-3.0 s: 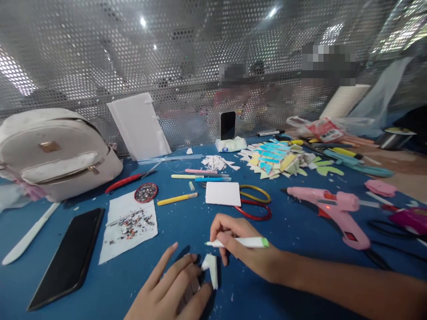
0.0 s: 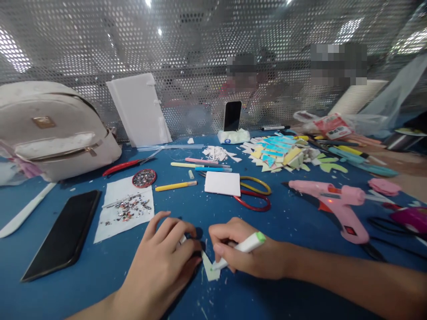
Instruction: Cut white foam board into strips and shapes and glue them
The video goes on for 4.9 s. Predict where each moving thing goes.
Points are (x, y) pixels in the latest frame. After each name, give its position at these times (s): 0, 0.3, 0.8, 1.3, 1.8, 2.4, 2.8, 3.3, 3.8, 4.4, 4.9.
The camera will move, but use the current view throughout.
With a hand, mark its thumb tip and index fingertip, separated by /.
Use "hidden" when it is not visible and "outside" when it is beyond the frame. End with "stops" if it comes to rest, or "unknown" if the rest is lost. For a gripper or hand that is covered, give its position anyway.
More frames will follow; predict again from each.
white marker with green end: (239, 252) (239, 251) (235, 248) (238, 253) (240, 253) (241, 251) (241, 249) (236, 244) (240, 247) (240, 245) (237, 241)
left hand: (198, 247)/(200, 250) (217, 280)/(209, 249) (213, 269)/(205, 254) (214, 268)/(206, 253) (219, 279)/(205, 252) (217, 275)/(205, 254) (217, 273)/(206, 254) (218, 278)/(206, 255) (216, 273)/(206, 254) stops
right hand: (214, 245)/(226, 258) (213, 247)/(226, 260) (212, 247)/(225, 258) (211, 249)/(225, 261) (212, 240)/(228, 260) (211, 236)/(228, 260) (212, 235)/(229, 263) (211, 237)/(226, 258) (210, 236)/(228, 259) (210, 232)/(229, 259) (210, 232)/(228, 258)

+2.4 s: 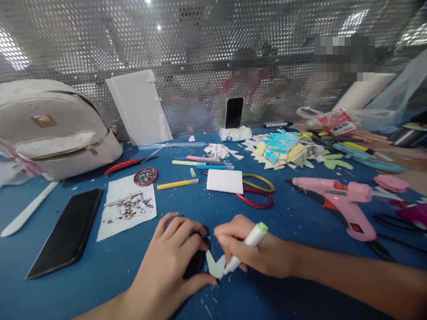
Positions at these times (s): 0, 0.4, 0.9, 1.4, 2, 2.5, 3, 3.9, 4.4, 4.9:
white marker with green end: (246, 249) (246, 247) (240, 243) (244, 245) (244, 244) (241, 239) (243, 240) (242, 238) (243, 239) (240, 237)
right hand: (215, 234)/(232, 258) (216, 233)/(233, 261) (214, 235)/(230, 257) (214, 234)/(232, 257) (213, 230)/(233, 257) (213, 230)/(233, 256) (213, 227)/(234, 254) stops

